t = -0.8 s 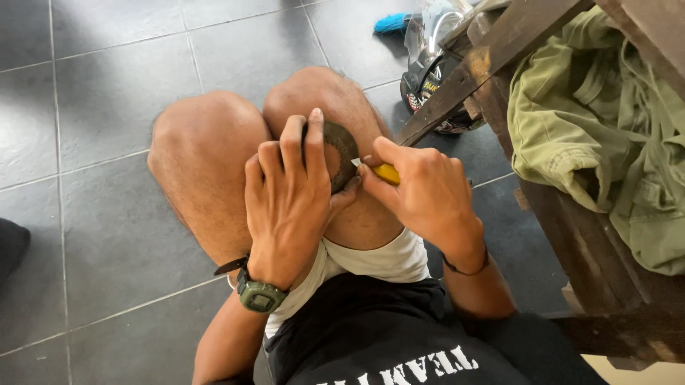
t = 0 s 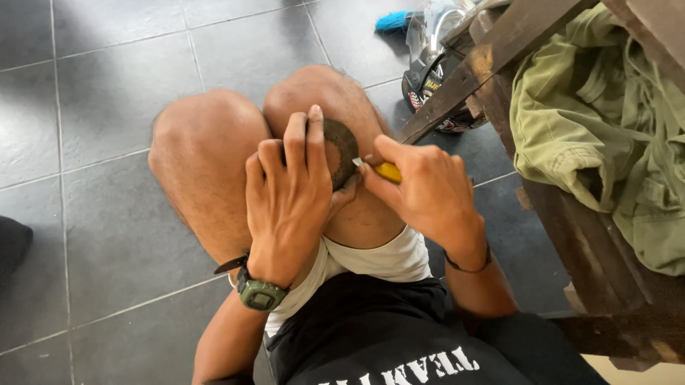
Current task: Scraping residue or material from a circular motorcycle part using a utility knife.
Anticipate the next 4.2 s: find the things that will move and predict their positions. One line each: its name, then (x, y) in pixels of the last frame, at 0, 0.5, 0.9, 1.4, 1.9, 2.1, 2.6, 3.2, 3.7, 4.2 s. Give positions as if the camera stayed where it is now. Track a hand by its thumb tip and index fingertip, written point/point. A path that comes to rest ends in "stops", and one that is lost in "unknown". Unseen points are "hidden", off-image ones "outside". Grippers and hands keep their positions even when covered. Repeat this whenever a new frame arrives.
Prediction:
yellow utility knife: (387, 171) (384, 154) (384, 157) (388, 173) (389, 171) (384, 160) (388, 172) (386, 168) (390, 174) (407, 159)
right hand: (361, 167)/(385, 167) (356, 152)/(377, 157) (357, 153)/(382, 158) (360, 166)/(386, 170) (361, 165)/(388, 169) (357, 157)/(384, 161) (359, 167)/(386, 168) (359, 163)/(386, 167) (362, 166)/(385, 169) (380, 143)/(387, 146)

